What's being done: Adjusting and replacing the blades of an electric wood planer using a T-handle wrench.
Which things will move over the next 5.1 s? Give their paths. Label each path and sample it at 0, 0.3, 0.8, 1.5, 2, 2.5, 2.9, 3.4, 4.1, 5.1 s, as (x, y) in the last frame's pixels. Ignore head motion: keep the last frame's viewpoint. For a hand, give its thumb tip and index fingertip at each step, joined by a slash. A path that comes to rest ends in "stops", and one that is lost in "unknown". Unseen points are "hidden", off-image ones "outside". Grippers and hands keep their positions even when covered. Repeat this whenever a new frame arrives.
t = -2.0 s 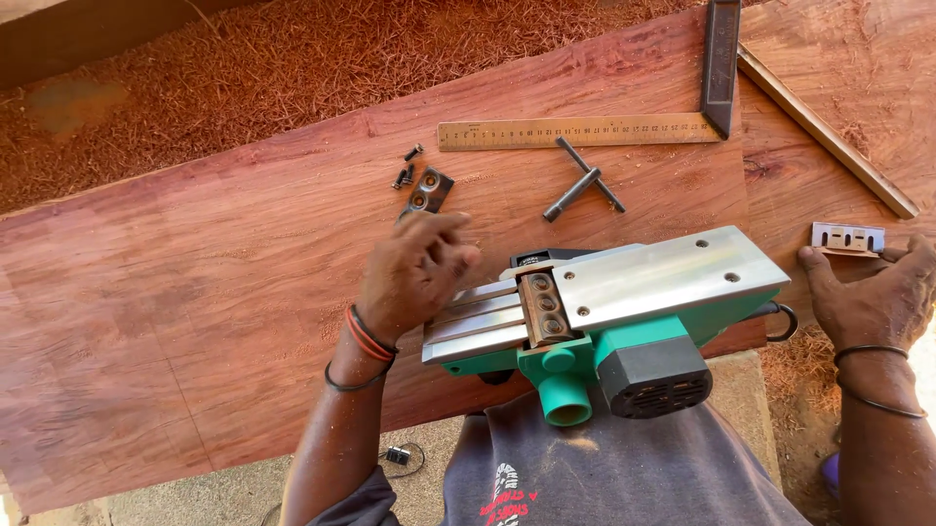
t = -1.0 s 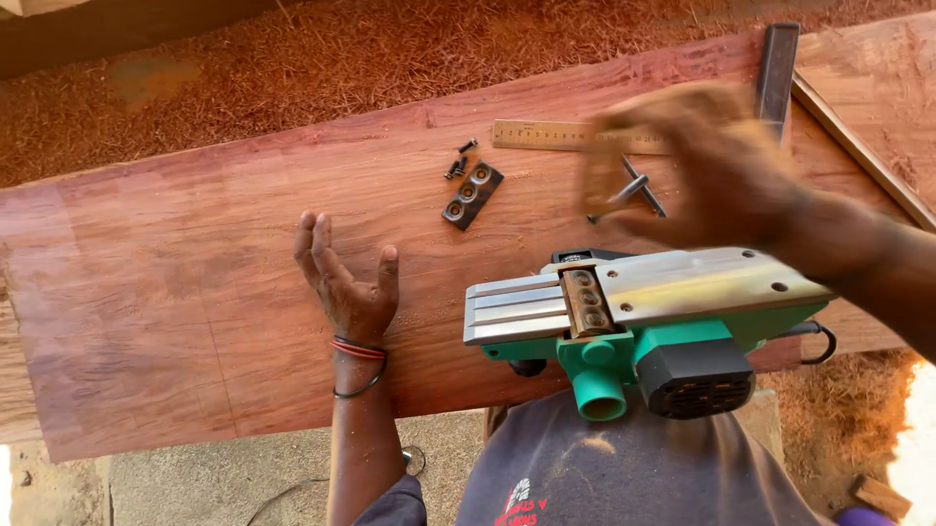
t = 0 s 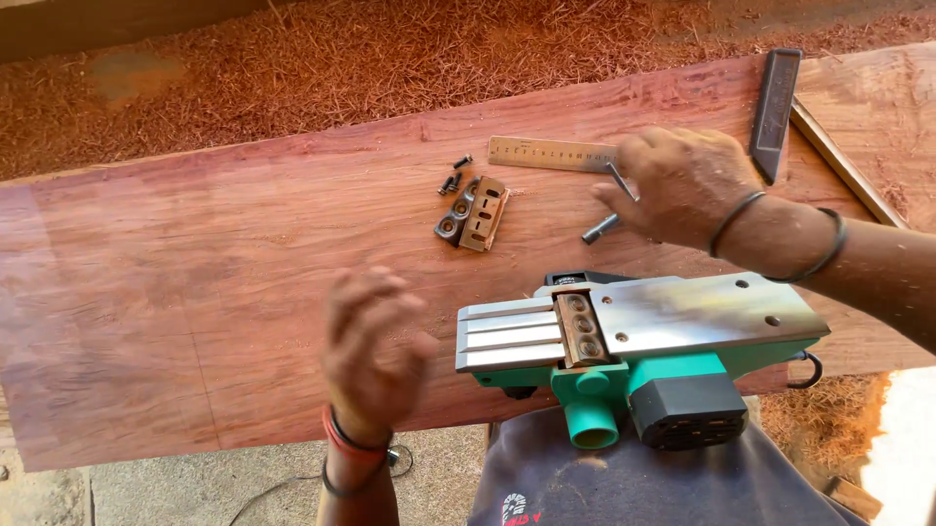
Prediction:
green electric wood planer: (638, 348) (638, 348) (643, 346) (644, 348) (643, 349) (649, 344) (649, 344) (647, 336) (642, 342) (655, 357)
T-handle socket wrench: (614, 213) (620, 211) (615, 258) (591, 268) (586, 272) (577, 263) (575, 285) (571, 269) (567, 247) (588, 297)
left hand: (429, 332)/(410, 298) (601, 408)/(598, 356) (599, 390)/(613, 349) (593, 389)/(604, 345) (612, 398)/(599, 346) (637, 394)/(577, 289) (662, 317)/(590, 213) (651, 410)/(590, 213) (621, 376)/(600, 228) (623, 400)/(609, 238)
right hand: (595, 195)/(623, 165) (617, 195)/(629, 175) (617, 235)/(623, 216) (588, 264)/(581, 243) (580, 263)/(591, 254) (576, 258)/(584, 245) (570, 260)/(577, 256) (570, 269)/(578, 266) (580, 288)/(571, 270) (572, 272)/(570, 258)

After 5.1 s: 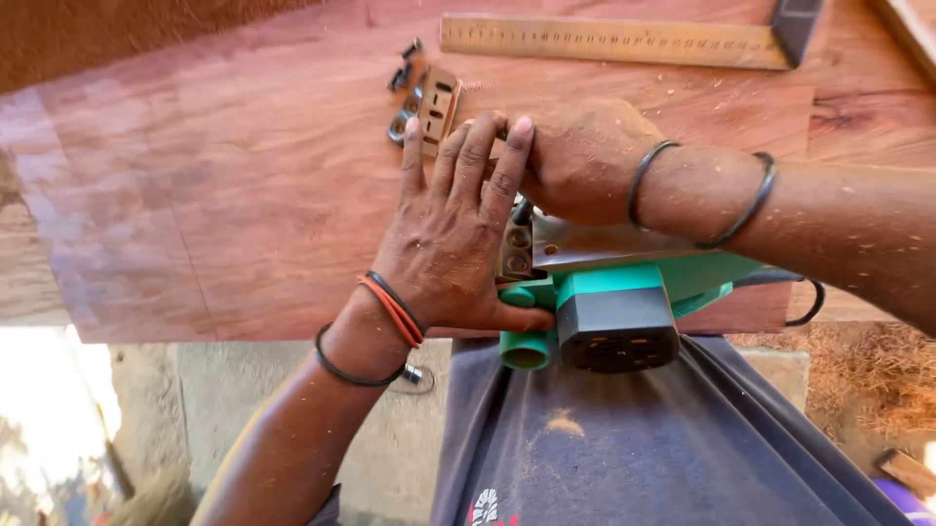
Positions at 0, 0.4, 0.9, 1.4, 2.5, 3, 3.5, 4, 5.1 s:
green electric wood planer: (585, 272) (568, 295) (575, 282) (576, 287) (559, 279) (556, 284) (542, 288) stops
T-handle socket wrench: (522, 202) hidden hidden hidden hidden hidden hidden (467, 219) (495, 201)
left hand: (549, 320)/(517, 117) (538, 335)/(523, 138) (535, 328)/(558, 134) (533, 326)/(568, 139) (516, 317)/(538, 143) (511, 302)/(543, 157) (503, 262)/(540, 208) (429, 281)/(418, 236) (407, 397)/(378, 293)
right hand: (516, 173)/(520, 157) (513, 199)/(509, 157) (518, 204)/(521, 174) (508, 213)/(499, 179) (511, 243)/(495, 205) (503, 243)/(484, 203) (507, 238)/(477, 208) (484, 211)/(475, 192) (529, 204)/(484, 193)

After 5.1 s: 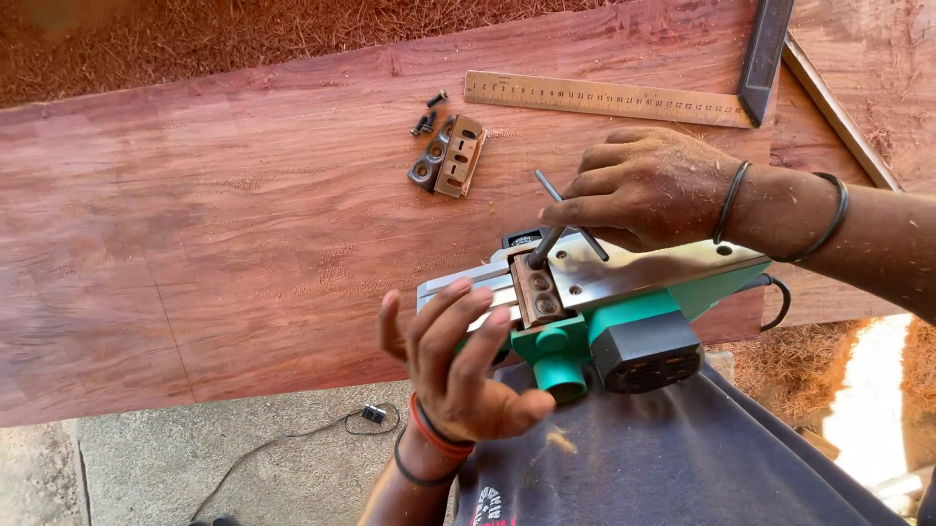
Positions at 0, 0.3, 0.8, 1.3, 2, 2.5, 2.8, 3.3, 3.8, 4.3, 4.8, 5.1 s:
green electric wood planer: (594, 304) (594, 304) (594, 304) (595, 298) (597, 304) (603, 304) (613, 307) (605, 316) (623, 317) (615, 321) (595, 302) (636, 330)
T-handle socket wrench: (559, 226) (567, 202) (562, 230) (559, 240) (547, 240) (570, 221) (578, 225) hidden hidden hidden hidden hidden
left hand: (549, 403)/(502, 310) (518, 361)/(434, 284) (529, 359)/(464, 284) (563, 344)/(554, 314) (564, 335)/(562, 320) (573, 325)/(574, 314) (596, 330)/(583, 297) (681, 349)/(587, 190) (690, 340)/(603, 189) (676, 326)/(592, 199) (645, 340)/(580, 229) (667, 355)/(603, 242)
right hand: (589, 229)/(551, 219) (595, 204)/(572, 189) (563, 214)/(573, 215) (560, 222)/(568, 217) (547, 253)/(566, 242) (567, 233)/(593, 231) (566, 237)/(590, 233) (573, 285)/(564, 257) (570, 261)/(567, 246) (551, 250)/(546, 244) (571, 273)/(565, 263) (567, 280)/(572, 262)

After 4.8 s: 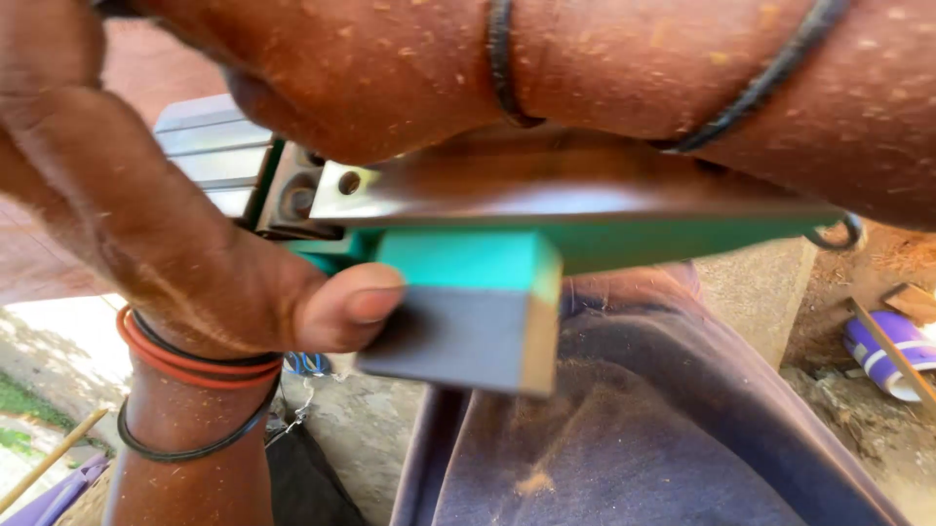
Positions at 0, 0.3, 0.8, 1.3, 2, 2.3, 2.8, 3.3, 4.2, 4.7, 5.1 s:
green electric wood planer: (453, 226) (500, 281) (449, 276) (472, 305) (472, 305) (472, 305) (472, 305) (481, 304) (475, 308) (470, 303) (474, 295)
T-handle socket wrench: hidden hidden (424, 149) (448, 184) (424, 188) (432, 216) (434, 246) hidden hidden hidden hidden
left hand: (451, 328)/(265, 101) (428, 386)/(303, 137) (375, 331)/(349, 223) (267, 453)/(183, 263) (124, 409)/(47, 283) (158, 392)/(129, 226) (356, 345)/(274, 133) (489, 333)/(331, 96) (497, 345)/(333, 84) (517, 395)/(311, 53) (525, 377)/(326, 76)
right hand: (384, 179)/(369, 160) (363, 196)/(366, 162) (481, 186)/(412, 140) (472, 193)/(443, 137) (429, 207)/(442, 173) (404, 207)/(455, 174) (422, 203)/(448, 181) (451, 227)/(468, 191) (453, 229)/(429, 171) (417, 184)/(456, 129) (431, 184)/(456, 125)

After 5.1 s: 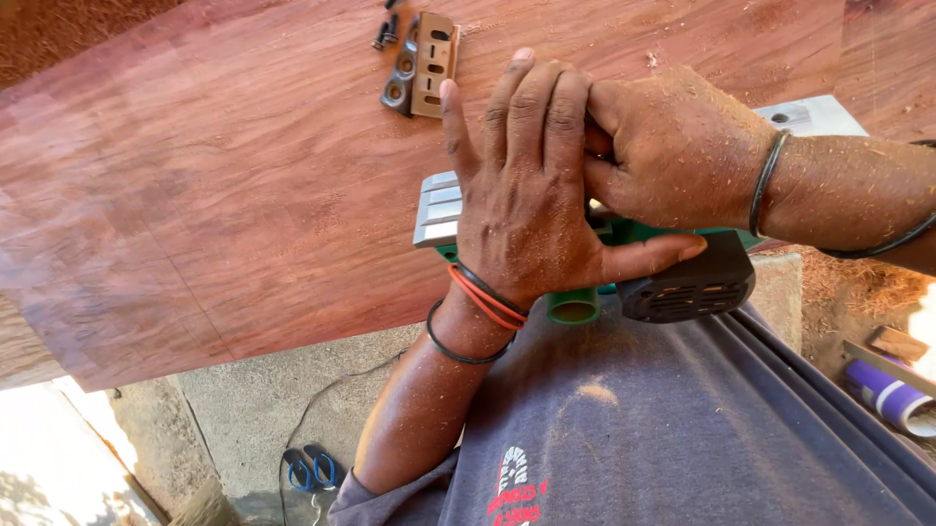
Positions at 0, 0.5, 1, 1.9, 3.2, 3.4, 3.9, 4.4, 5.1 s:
green electric wood planer: (622, 234) (622, 237) (625, 231) (624, 234) (607, 209) stops
T-handle socket wrench: hidden hidden (585, 200) (580, 208) (658, 43) outside outside outside outside
left hand: (697, 254)/(567, 72) (689, 230)/(568, 75) (691, 216)/(580, 73) (676, 216)/(569, 93) (484, 324)/(423, 287) (451, 315)/(409, 300) (438, 326)/(400, 311) (502, 256)/(503, 234) (415, 235)/(404, 217)
right hand: (577, 163)/(588, 125) (571, 164)/(588, 133) (572, 161)/(577, 126) (556, 161)/(558, 139) (706, 31)/(662, 15) outside outside (546, 191)/(555, 167) (539, 195)/(567, 189)

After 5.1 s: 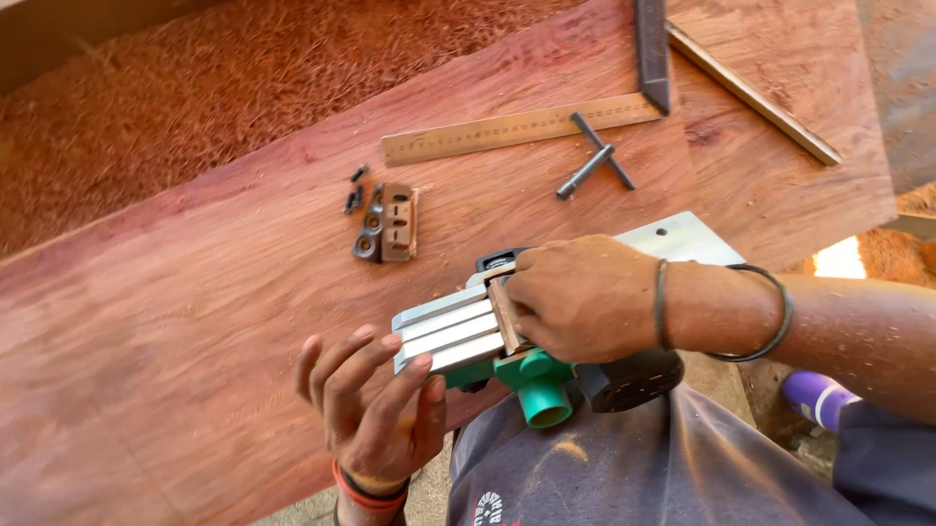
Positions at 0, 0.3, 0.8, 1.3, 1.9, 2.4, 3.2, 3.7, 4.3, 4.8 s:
left hand: (434, 374)/(427, 362) (344, 363)/(333, 353) (310, 343)/(297, 334) (312, 342)/(298, 334) (314, 344)/(299, 336) (315, 343)/(300, 333) (311, 340)/(295, 330) stops
right hand: (523, 324)/(540, 314) (528, 327)/(525, 320) (525, 328)/(526, 322) (524, 345)/(526, 327) (532, 338)/(530, 316) (535, 342)/(529, 327) (525, 328)/(521, 316) (521, 320)/(513, 304) (516, 342)/(500, 332) (516, 331)/(523, 311)

